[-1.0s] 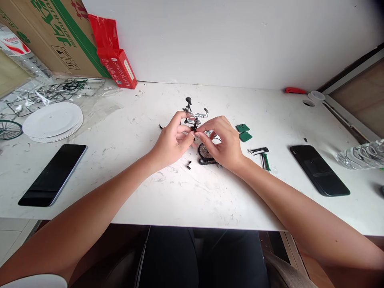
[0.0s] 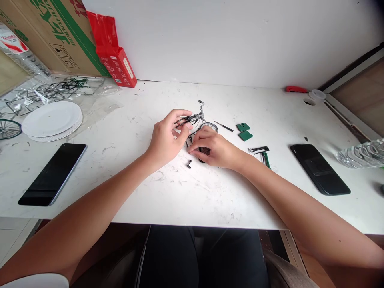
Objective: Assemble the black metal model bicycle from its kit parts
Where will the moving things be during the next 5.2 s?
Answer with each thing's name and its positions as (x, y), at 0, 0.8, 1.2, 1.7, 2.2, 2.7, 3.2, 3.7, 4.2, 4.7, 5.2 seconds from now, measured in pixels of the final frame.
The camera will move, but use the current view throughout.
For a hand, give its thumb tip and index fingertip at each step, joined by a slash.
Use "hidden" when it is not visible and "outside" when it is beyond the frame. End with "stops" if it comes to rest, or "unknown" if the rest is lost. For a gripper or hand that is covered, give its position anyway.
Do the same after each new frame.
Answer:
black model bicycle frame: (193, 125) (194, 123) (194, 121) (188, 122) (197, 130) (197, 131) (197, 133) stops
left hand: (188, 126)/(191, 116) (189, 123)/(192, 112) (189, 119)/(192, 105) (184, 114)/(186, 105) (193, 123)/(202, 115) (196, 125)/(199, 118) (198, 128)/(196, 113) (203, 133)/(199, 121) (205, 134)/(200, 121) (206, 133)/(200, 125) (206, 134)/(201, 126)
right hand: (194, 152)/(190, 155) (193, 143)/(194, 148) (204, 134)/(202, 136) (207, 127)/(205, 130) (206, 135)/(204, 133) (208, 133)/(203, 133) (211, 125)/(207, 126) (210, 123)/(206, 126) (207, 126)/(203, 127) stops

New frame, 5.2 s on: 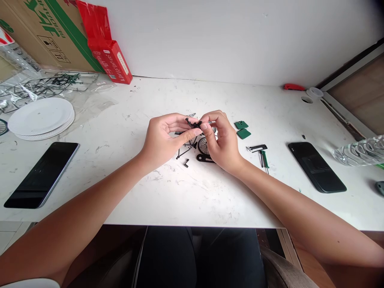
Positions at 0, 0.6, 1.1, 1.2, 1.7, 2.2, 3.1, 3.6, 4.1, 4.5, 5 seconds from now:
left hand: (204, 132)/(198, 124) (202, 128)/(196, 121) (202, 129)/(197, 122) (202, 129)/(197, 122) (203, 129)/(197, 121) (201, 128)/(195, 120) (199, 128)/(198, 122) (202, 130)/(199, 122) (202, 127)/(198, 122) (200, 121)/(198, 119) (196, 120)/(196, 119)
right hand: (203, 123)/(200, 126) (201, 123)/(199, 125) (203, 122)/(200, 125) (203, 122)/(201, 125) (203, 124)/(200, 125) (201, 125)/(200, 127) (202, 122)/(200, 125) (203, 123)/(199, 125) (201, 121)/(198, 125) (216, 114)/(198, 125) (213, 116)/(196, 122)

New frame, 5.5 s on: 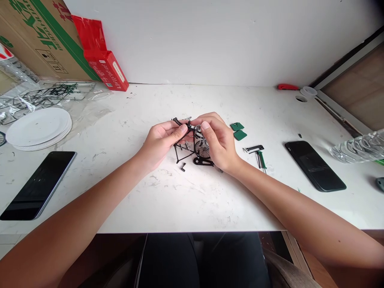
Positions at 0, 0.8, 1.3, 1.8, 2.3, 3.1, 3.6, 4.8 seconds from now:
left hand: (190, 125)/(191, 125) (192, 125)/(192, 130) (192, 129)/(193, 129) (194, 131)/(193, 129) (193, 131)/(193, 128) (192, 129)/(191, 126) (196, 131)/(192, 127) (193, 130)/(192, 127)
right hand: (203, 123)/(191, 126) (203, 125)/(192, 132) (191, 127)/(193, 132) (192, 126)/(192, 133) (190, 126)/(192, 132) (191, 129)/(191, 131) (193, 128)/(193, 132) (196, 131)/(197, 134)

